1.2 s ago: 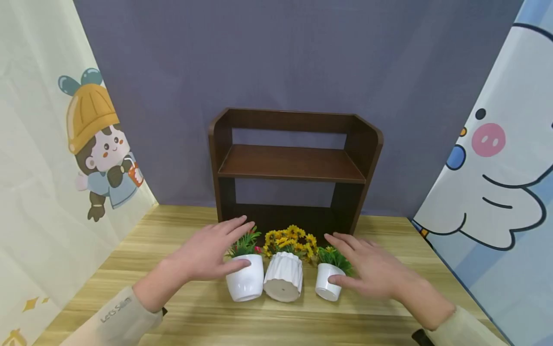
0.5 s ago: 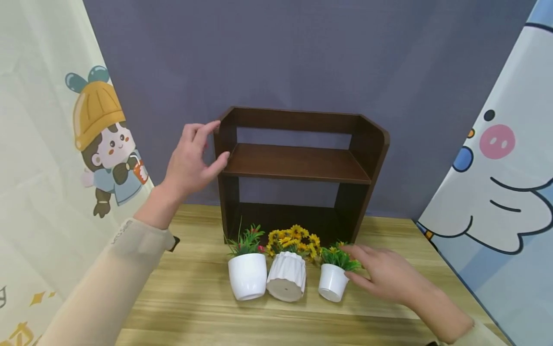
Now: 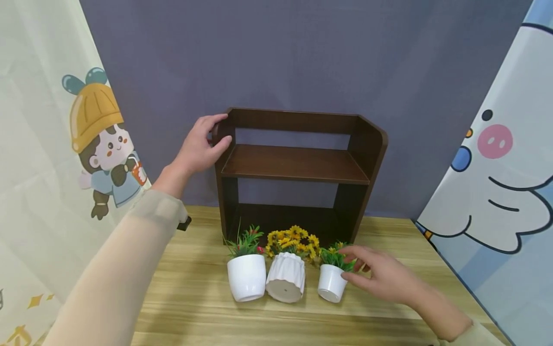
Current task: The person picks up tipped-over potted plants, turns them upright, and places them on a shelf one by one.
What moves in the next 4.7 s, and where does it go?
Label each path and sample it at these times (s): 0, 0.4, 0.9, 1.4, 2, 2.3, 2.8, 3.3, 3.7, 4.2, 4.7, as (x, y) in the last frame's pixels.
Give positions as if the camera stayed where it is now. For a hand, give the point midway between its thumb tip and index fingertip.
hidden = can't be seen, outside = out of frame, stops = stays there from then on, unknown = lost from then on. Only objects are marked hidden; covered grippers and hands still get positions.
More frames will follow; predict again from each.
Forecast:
right hand: (342, 267) (344, 271) (348, 280) (346, 284) (341, 283) (345, 282) (350, 281) (357, 279) (353, 279) stops

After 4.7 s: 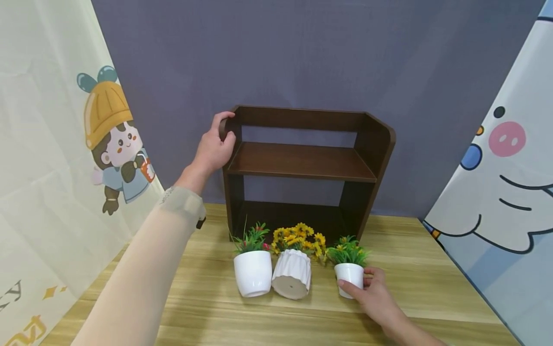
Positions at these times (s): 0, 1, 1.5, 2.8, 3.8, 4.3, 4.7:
small white pot with green leaves and yellow flowers: (348, 267) (348, 264) (346, 262) (348, 259) (354, 257) (347, 255) (343, 254)
right hand: (357, 278) (357, 276) (356, 275) (355, 281) (357, 275) (350, 276) (346, 271)

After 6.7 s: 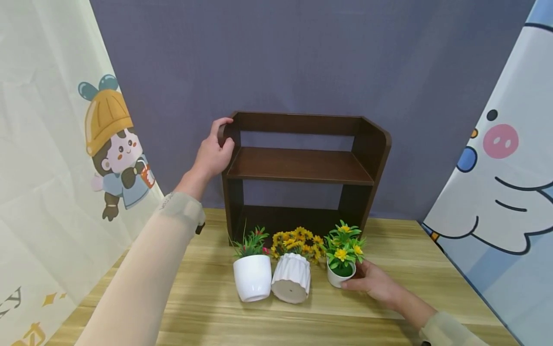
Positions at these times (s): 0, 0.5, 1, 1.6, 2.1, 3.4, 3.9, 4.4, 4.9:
small white pot with green leaves and yellow flowers: (342, 257) (344, 255) (344, 246) (346, 228) (347, 210) (350, 148) (346, 142) (344, 138) (342, 139)
right hand: (347, 274) (347, 273) (347, 265) (348, 249) (351, 231) (352, 167) (346, 162) (344, 158) (344, 158)

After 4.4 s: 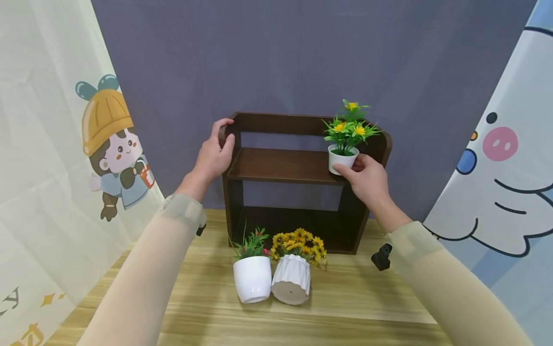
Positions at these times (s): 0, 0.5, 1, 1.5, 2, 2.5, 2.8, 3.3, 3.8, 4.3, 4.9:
right hand: (346, 162) (346, 162) (346, 162) (345, 162) (346, 162) (346, 161) (345, 164) (353, 160) (352, 171) (340, 214) (322, 267)

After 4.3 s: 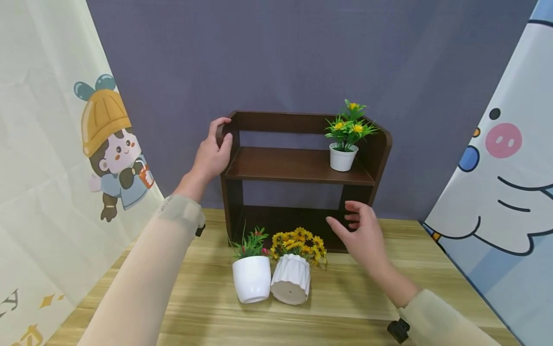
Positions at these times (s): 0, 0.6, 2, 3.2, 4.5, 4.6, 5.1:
ribbed white pot with sunflowers: (293, 264) (293, 264) (294, 264) (302, 261) (306, 261) stops
right hand: (340, 213) (322, 267) (302, 276) (311, 272) (322, 270) stops

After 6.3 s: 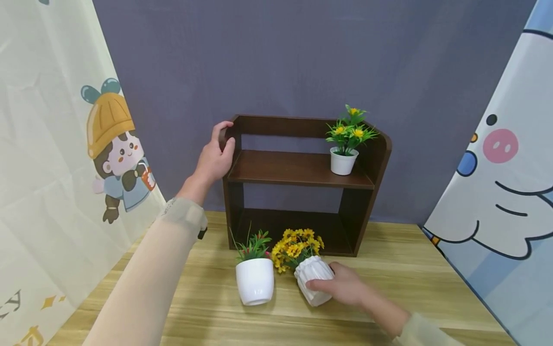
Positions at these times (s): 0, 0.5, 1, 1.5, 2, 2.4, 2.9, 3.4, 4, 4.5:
ribbed white pot with sunflowers: (306, 265) (313, 262) (316, 258) (320, 253) (319, 252) (322, 252) (322, 247) (324, 250) (326, 250) (322, 249)
right hand: (318, 281) (325, 278) (328, 276) (332, 274) (332, 274) (334, 274) (333, 271) (335, 273) (334, 275) (330, 273)

